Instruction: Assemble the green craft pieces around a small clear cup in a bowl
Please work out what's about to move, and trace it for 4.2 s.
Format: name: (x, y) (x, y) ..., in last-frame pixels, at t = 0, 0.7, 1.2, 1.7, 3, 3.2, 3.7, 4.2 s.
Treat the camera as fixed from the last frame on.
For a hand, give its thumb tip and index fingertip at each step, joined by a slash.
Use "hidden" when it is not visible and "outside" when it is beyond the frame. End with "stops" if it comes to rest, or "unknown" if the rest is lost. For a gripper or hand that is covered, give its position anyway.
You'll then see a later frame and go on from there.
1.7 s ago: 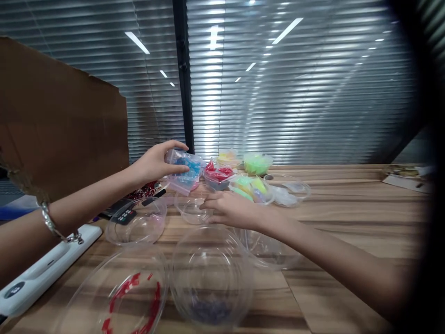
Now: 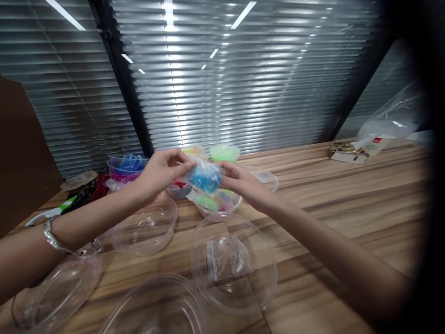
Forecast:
small bag of light blue pieces: (204, 176) (205, 163) (217, 177) (241, 205) (232, 208) (233, 205) (238, 218) (230, 219)
clear bowl of bagged green pieces: (218, 202) (230, 208) (241, 214) (241, 214) (241, 214) (241, 214) (236, 214) (228, 208)
small bag of yellow-green pieces: hidden hidden hidden hidden (228, 158) (230, 148) (237, 201) (235, 210)
clear bowl of empty zip bags: (263, 183) (263, 183) (263, 183) (263, 183) (263, 183) (263, 183) (255, 185) (256, 172)
left hand: (199, 164)/(189, 167) (201, 158)/(197, 152) (212, 167)/(211, 164) (238, 191)/(234, 187) (221, 169)/(220, 165) (228, 146)/(221, 148) (233, 205)/(232, 194) (246, 244)/(245, 207)
right hand: (211, 180)/(206, 171) (236, 212)/(236, 218) (246, 187)/(230, 192) (248, 182)/(241, 180) (245, 217)/(242, 211) (241, 215)/(241, 206) (272, 195)/(255, 183) (272, 172)/(268, 176)

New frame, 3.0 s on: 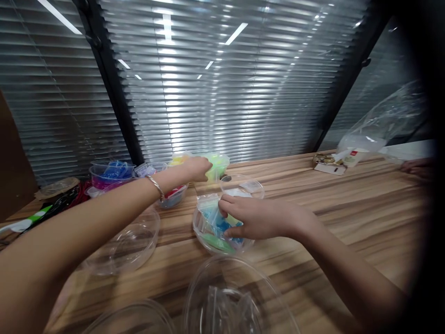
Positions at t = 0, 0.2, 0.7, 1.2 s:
small bag of light blue pieces: (217, 220) (218, 218) (222, 231) (215, 232)
clear bowl of bagged green pieces: (222, 230) (222, 230) (218, 228) (211, 221)
small bag of yellow-green pieces: (216, 168) (216, 159) (223, 213) (220, 222)
left hand: (209, 179)/(208, 175) (215, 157)/(208, 159) (218, 217)/(218, 205) (228, 260)/(231, 219)
right hand: (229, 231)/(226, 224) (225, 228)/(226, 218) (257, 208)/(242, 194) (258, 183)/(255, 186)

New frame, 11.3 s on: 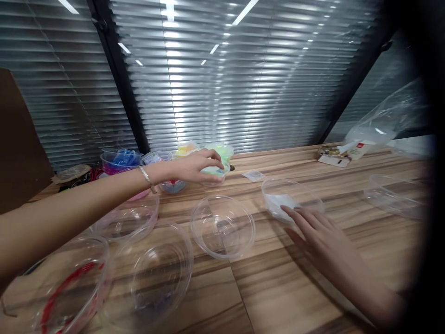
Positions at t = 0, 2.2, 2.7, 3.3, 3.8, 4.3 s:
clear bowl of empty zip bags: (291, 201) (271, 262) (272, 308) (194, 332) (142, 307) (142, 307)

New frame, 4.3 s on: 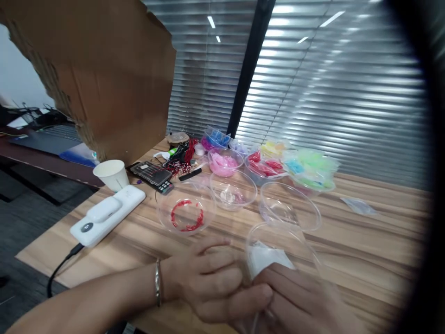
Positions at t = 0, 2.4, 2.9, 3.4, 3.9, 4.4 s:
small clear cup: hidden (180, 202) (182, 208) (191, 219) (196, 224) (197, 227)
small red craft piece: hidden hidden hidden hidden (212, 207) (200, 216)
left hand: (238, 294)/(252, 296) (187, 215)/(188, 188) (186, 224)/(191, 194) (198, 246)/(200, 203) (204, 247)/(203, 207) (205, 253)/(206, 213)

